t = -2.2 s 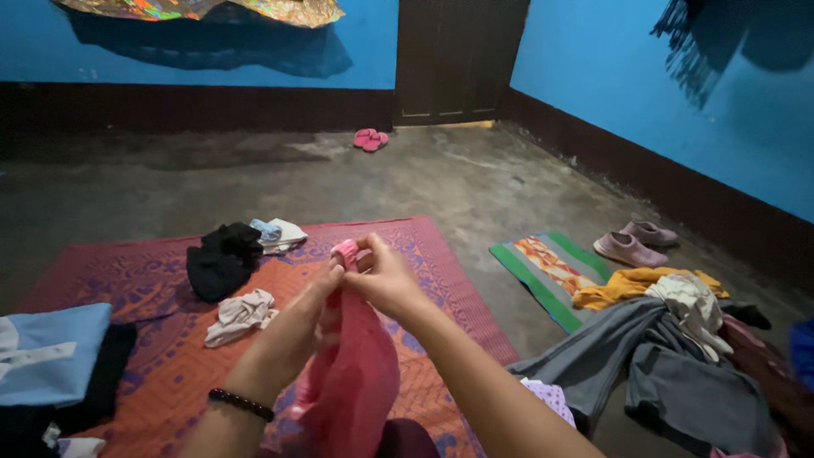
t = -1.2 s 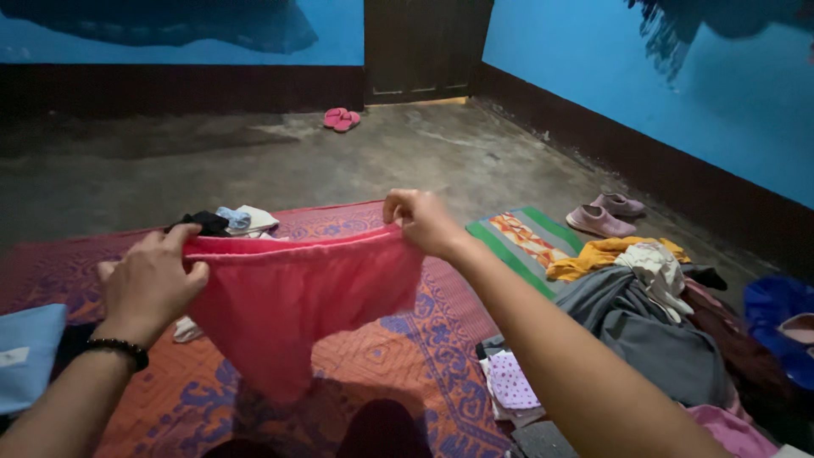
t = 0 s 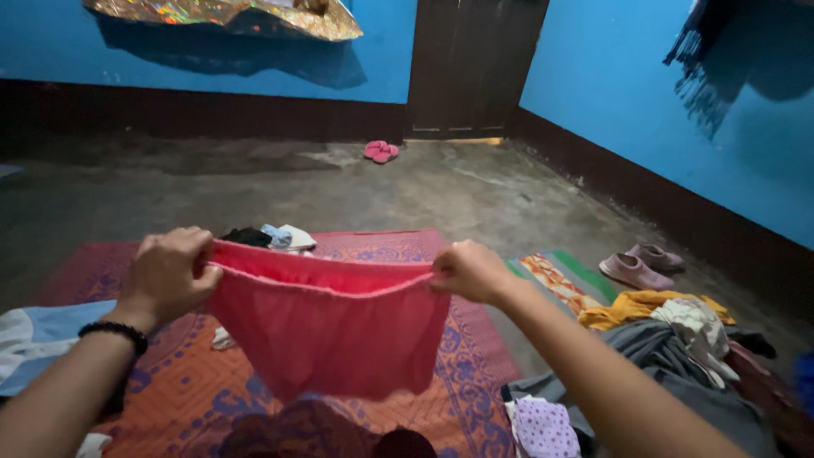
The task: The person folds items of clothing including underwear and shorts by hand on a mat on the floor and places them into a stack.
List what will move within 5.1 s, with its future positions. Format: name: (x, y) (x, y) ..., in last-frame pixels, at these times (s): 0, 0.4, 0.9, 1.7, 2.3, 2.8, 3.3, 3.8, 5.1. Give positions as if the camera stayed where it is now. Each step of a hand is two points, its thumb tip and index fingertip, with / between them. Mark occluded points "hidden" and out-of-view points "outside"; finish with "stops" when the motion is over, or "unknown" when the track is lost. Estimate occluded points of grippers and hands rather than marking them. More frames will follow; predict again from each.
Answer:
pink shorts with white trim: (331, 324) (330, 311) (342, 336) (343, 308) (337, 300) (359, 296) (379, 308) (380, 303) (361, 324)
left hand: (212, 263)/(205, 262) (213, 266)/(198, 267) (220, 280)/(216, 274) (235, 263)/(240, 276) (226, 274)/(225, 278) (294, 262)/(292, 272) (355, 262)/(360, 272) (359, 303)/(358, 280) (308, 299)/(306, 292)
right hand: (429, 285)/(438, 274) (447, 246)/(449, 244) (433, 252)/(434, 241) (444, 257)/(440, 257) (439, 256)/(436, 258) (401, 244)/(402, 246) (366, 255)/(373, 254) (380, 272)/(374, 265) (390, 266)/(379, 256)

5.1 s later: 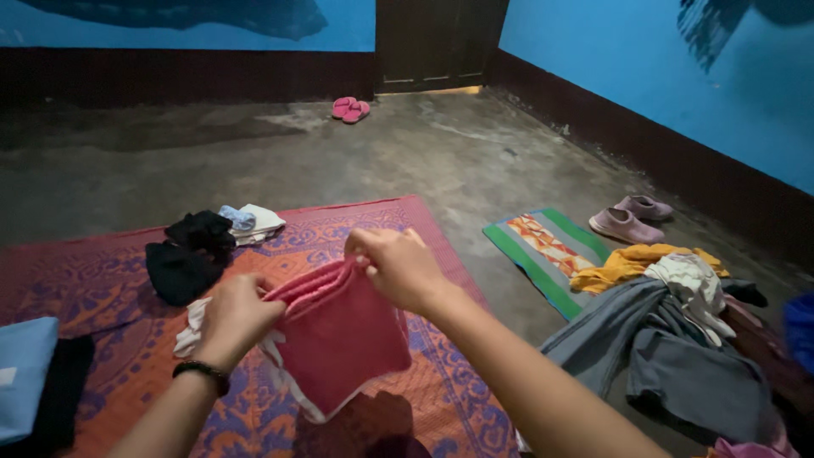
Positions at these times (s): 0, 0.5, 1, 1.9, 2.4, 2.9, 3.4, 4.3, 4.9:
pink shorts with white trim: (337, 337) (339, 323) (336, 356) (299, 319) (346, 257) (341, 306) (329, 307) (310, 324) (313, 322)
left hand: (275, 305)/(272, 296) (289, 301)/(295, 288) (319, 306)/(335, 273) (286, 224)/(281, 223) (263, 229)/(271, 216) (289, 322)/(290, 305) (305, 334)/(292, 313) (283, 326)/(266, 309) (307, 333)/(284, 311)
right hand: (368, 266)/(354, 254) (377, 280)/(364, 268) (361, 264)/(351, 239) (371, 303)/(353, 294) (401, 251)/(403, 239) (374, 296)/(372, 286) (326, 335)/(323, 310) (332, 284)/(341, 264) (342, 321)/(347, 296)

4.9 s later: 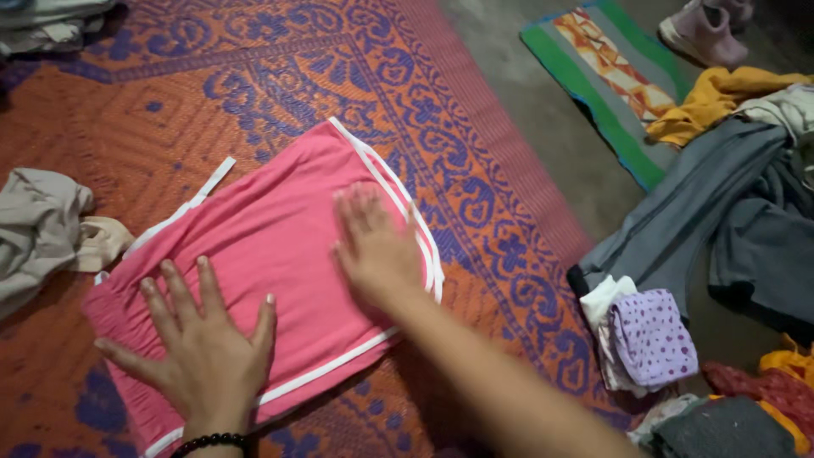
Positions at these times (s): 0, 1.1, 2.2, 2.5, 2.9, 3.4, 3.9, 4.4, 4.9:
pink shorts with white trim: (273, 280) (302, 300) (266, 279) (258, 262) (259, 268) (261, 274) (268, 251) stops
left hand: (263, 300)/(197, 256) (184, 330)/(84, 305) (322, 311)/(313, 298) (292, 288)/(282, 286) (224, 395)/(218, 376) (120, 347)/(103, 339) (139, 299)/(102, 303) (154, 322)/(117, 326) (167, 309)/(96, 284)
right hand: (330, 252)/(333, 200) (367, 265)/(393, 217) (390, 239)/(404, 228) (326, 299)/(309, 258) (381, 251)/(376, 244) (385, 237)/(393, 220) (392, 221)/(404, 198) (358, 231)/(376, 186) (374, 233)/(382, 193)

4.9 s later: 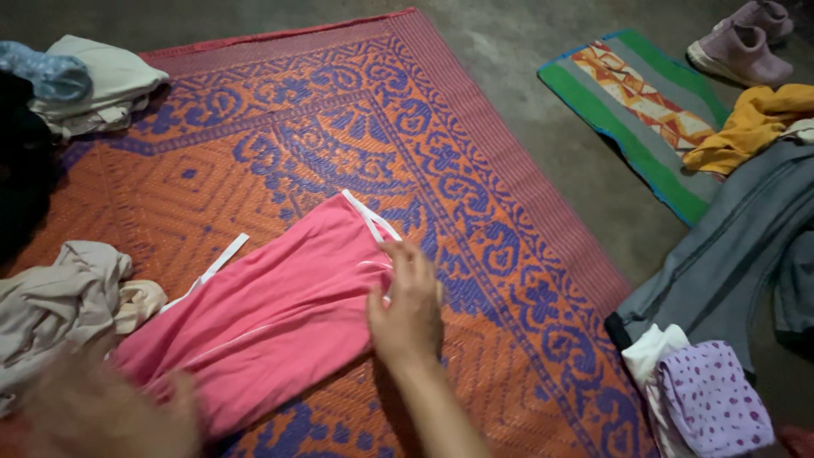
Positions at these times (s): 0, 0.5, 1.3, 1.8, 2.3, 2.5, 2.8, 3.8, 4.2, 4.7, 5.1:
pink shorts with white trim: (270, 316) (252, 332) (251, 316) (272, 305) (285, 293) (285, 294) (275, 299) (262, 324) (243, 321) (284, 292) (299, 284)
left hand: (175, 380)/(106, 360) (273, 359)/(235, 318) (374, 294)/(351, 254) (359, 309)/(345, 285) (338, 267)/(332, 246) (341, 261)/(330, 251) (344, 252)/(314, 248) (143, 432)/(91, 440) (129, 404)/(117, 403) (209, 343)/(176, 355) (238, 326)/(230, 332)
right hand: (377, 290)/(383, 249) (377, 286)/(383, 272) (403, 275)/(428, 243) (404, 261)/(416, 242) (385, 278)/(399, 250) (395, 276)/(408, 253) (397, 267)/(410, 245) (232, 387)/(226, 304) outside/(164, 363) (252, 329)/(259, 323) (298, 295)/(311, 273)

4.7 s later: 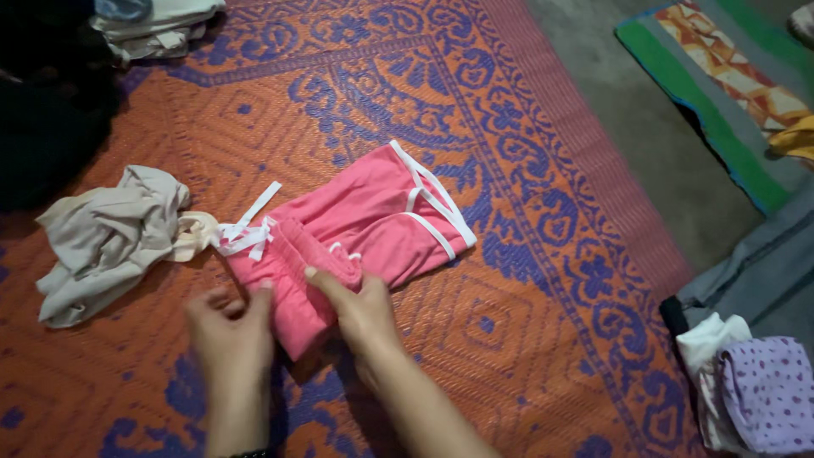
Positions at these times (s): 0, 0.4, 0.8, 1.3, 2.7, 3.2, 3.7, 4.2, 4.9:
pink shorts with white trim: (341, 244) (357, 238) (339, 250) (300, 264) (329, 235) (352, 231) (229, 282) (306, 282) (305, 271)
left hand: (264, 283)/(232, 291) (294, 271)/(283, 276) (282, 298)/(268, 291) (253, 283)/(221, 294) (309, 275)/(296, 241) (365, 293)/(355, 249) (118, 298)/(151, 284) (259, 326)/(254, 292) (257, 314)/(249, 273)
right hand: (310, 275)/(315, 271) (359, 248)/(370, 228) (340, 269)/(377, 231) (294, 299)/(330, 241) (385, 241)/(372, 229) (390, 256)/(413, 230) (296, 276)/(303, 253) (292, 301)/(326, 273) (284, 288)/(326, 221)

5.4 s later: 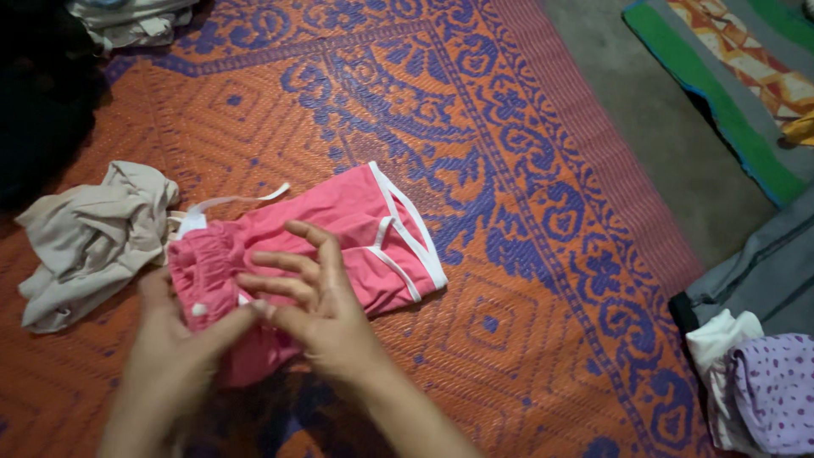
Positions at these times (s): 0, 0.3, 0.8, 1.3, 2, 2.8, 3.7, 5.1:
pink shorts with white trim: (303, 261) (240, 301) (260, 296) (280, 284) (328, 255) (280, 277) (316, 252) (264, 300)
left hand: (248, 301)/(207, 266) (129, 338)/(102, 337) (134, 327)/(118, 353) (198, 329)/(105, 328) (261, 293)/(191, 296) (171, 259)/(209, 256) (351, 283)/(330, 237) (140, 325)/(142, 290)
right hand: (266, 306)/(291, 228) (372, 259)/(414, 204) (393, 265)/(414, 234) (416, 254)/(439, 225) (290, 282)/(300, 256) (320, 291)/(299, 263) (349, 268)/(345, 223) (188, 365)/(222, 332)

